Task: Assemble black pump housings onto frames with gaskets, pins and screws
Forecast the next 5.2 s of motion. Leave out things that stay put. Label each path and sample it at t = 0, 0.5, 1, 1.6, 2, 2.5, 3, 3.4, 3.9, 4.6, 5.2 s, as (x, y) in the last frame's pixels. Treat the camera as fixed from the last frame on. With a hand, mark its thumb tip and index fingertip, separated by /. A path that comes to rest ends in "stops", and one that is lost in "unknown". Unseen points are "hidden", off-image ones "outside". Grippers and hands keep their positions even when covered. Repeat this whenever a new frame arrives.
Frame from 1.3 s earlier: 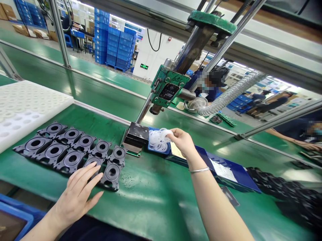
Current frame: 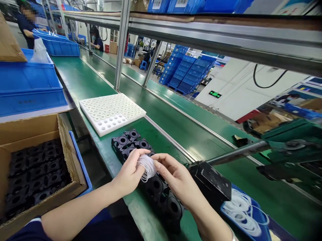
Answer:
bunch of white ring gaskets: (146, 167) (134, 162) (130, 158) (109, 142) (126, 150) (124, 151) (126, 152) (126, 153) (130, 146) (132, 151) (130, 149)
white ring gasket: hidden hidden (140, 154) (138, 133) (134, 133) (134, 134) (135, 133) (135, 132) stops
white ring gasket: hidden hidden hidden hidden hidden hidden hidden hidden hidden (138, 147) (145, 142)
left hand: (141, 164)/(149, 152) (137, 158)/(143, 152) (132, 154)/(138, 149) (120, 128)/(126, 136) (131, 140)/(133, 135) (131, 142)/(133, 136) (132, 143)/(134, 136) (131, 143)/(134, 136) (138, 141)/(141, 138) (137, 145)/(145, 138) (137, 140)/(142, 139)
right hand: (155, 163)/(150, 160) (143, 160)/(143, 165) (142, 150)/(146, 157) (140, 129)/(142, 135) (135, 129)/(137, 134) (141, 133)/(132, 130) (145, 136)/(142, 138) (141, 137)/(135, 137) (137, 145)/(138, 149) (140, 145)/(143, 151) (148, 137)/(149, 144)

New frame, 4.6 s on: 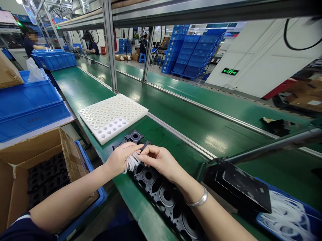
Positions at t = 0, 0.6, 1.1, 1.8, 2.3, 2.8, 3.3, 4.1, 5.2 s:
bunch of white ring gaskets: (131, 162) (129, 159) (136, 168) (137, 169) (142, 164) (147, 168) (146, 165) (144, 181) (153, 178)
white ring gasket: (137, 157) (149, 147) stops
white ring gasket: hidden hidden hidden hidden hidden (155, 160) (162, 159) (161, 162) (162, 158)
left hand: (137, 154)/(145, 145) (136, 148)/(142, 146) (144, 156)/(149, 152) (144, 157)/(150, 152) (148, 155)/(152, 156) (153, 160)/(160, 154) (149, 158)/(163, 149) (154, 170)/(161, 166) (160, 168)/(168, 165)
right hand: (138, 156)/(144, 160) (150, 140)/(153, 148) (152, 141)/(151, 143) (157, 150)/(159, 156) (155, 154)/(153, 157) (162, 164)/(163, 166) (167, 155)/(170, 161) (170, 158)/(159, 152) (169, 176)/(166, 175)

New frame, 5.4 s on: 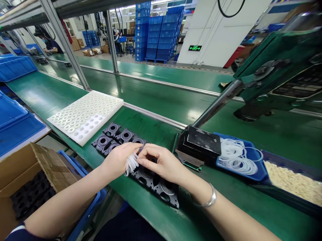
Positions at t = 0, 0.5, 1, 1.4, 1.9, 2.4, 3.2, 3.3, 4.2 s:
bunch of white ring gaskets: (131, 163) (129, 165) (140, 178) (142, 180) (143, 180) (144, 181) (146, 182) stops
white ring gasket: (137, 158) (154, 152) stops
left hand: (138, 155)/(143, 146) (136, 155)/(145, 146) (150, 165)/(155, 158) (151, 167)/(156, 158) (152, 167)/(156, 159) (152, 167)/(157, 159) (154, 168)/(157, 162) (154, 168)/(157, 162) (155, 167)/(158, 165)
right hand: (138, 161)/(143, 164) (158, 147)/(162, 154) (160, 147)/(160, 148) (166, 152)/(162, 152) (168, 152)/(160, 151) (171, 158)/(166, 156) (174, 149)/(160, 148) (173, 149)/(160, 149) (170, 165)/(161, 163)

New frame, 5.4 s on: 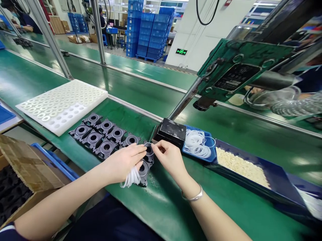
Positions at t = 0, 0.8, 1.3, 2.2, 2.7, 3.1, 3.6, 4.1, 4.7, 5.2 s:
bunch of white ring gaskets: (131, 177) (135, 181) (135, 173) (61, 176) (64, 163) (68, 164) (70, 163) (72, 163) (72, 165) (67, 164)
white ring gasket: hidden hidden hidden (81, 156) (83, 135) stops
left hand: (143, 163)/(148, 154) (145, 166)/(150, 155) (142, 159)/(148, 157) (74, 166)/(77, 145) (70, 148)/(75, 138) (77, 149)/(81, 138) (77, 148)/(83, 138) (78, 148)/(84, 138) (78, 150)/(82, 140) (73, 151)/(79, 140)
right hand: (152, 144)/(156, 153) (164, 155)/(156, 153) (156, 158)/(146, 155) (75, 149)/(92, 152) (80, 129)/(86, 134) (84, 130)/(83, 131) (93, 133)/(91, 133) (90, 134)/(89, 139) (92, 133)/(85, 133) (71, 156)/(73, 155)

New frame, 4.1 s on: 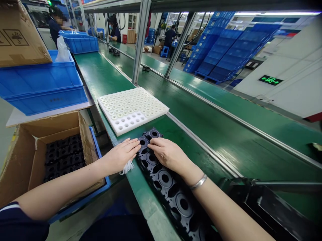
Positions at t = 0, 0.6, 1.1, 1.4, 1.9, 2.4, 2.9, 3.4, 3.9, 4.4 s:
bunch of white ring gaskets: (127, 167) (127, 169) (129, 171) (134, 174) (128, 166) (130, 181) (131, 182) (134, 185) (138, 183) (143, 188)
white ring gasket: hidden hidden hidden (144, 165) (153, 157) (152, 157) (152, 156) (153, 157) (154, 155) (154, 155)
left hand: (136, 155)/(144, 147) (136, 157)/(142, 149) (137, 160)/(145, 151) (145, 166)/(150, 160) (138, 157)/(146, 150) (142, 170)/(153, 164) (141, 170)/(152, 163) (145, 170)/(154, 164) (150, 172)/(156, 164) (152, 172)/(163, 164)
right hand: (153, 148)/(148, 150) (152, 145)/(143, 141) (139, 168)/(139, 166) (140, 172)/(150, 175) (158, 153)/(163, 162) (156, 152)/(160, 159) (163, 158)/(152, 151) (163, 167)/(165, 171) (156, 181)/(153, 175) (170, 171)/(175, 182)

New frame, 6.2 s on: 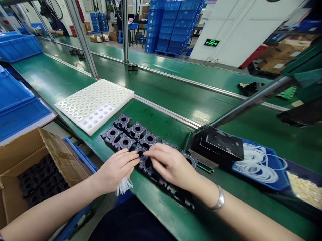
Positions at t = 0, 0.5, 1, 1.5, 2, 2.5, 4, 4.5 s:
bunch of white ring gaskets: (124, 185) (135, 181) (137, 183) (136, 200) (138, 199) (140, 201) (148, 195) (160, 210)
white ring gasket: hidden (144, 174) (156, 169) (161, 165) (162, 167) (161, 164) (164, 164) (164, 164)
white ring gasket: hidden hidden hidden hidden hidden hidden (159, 186) (190, 182)
left hand: (132, 167)/(140, 160) (143, 170)/(150, 163) (145, 173)/(157, 164) (146, 183)/(159, 175) (149, 181)/(161, 174) (150, 184)/(161, 175) (159, 176)/(166, 174) (169, 189)/(180, 177)
right hand: (154, 158)/(144, 157) (144, 178)/(154, 180) (160, 164)/(168, 173) (166, 159)/(171, 167) (168, 164)/(157, 158) (171, 169)/(173, 169) (165, 204)/(166, 195) (197, 177)/(204, 189)

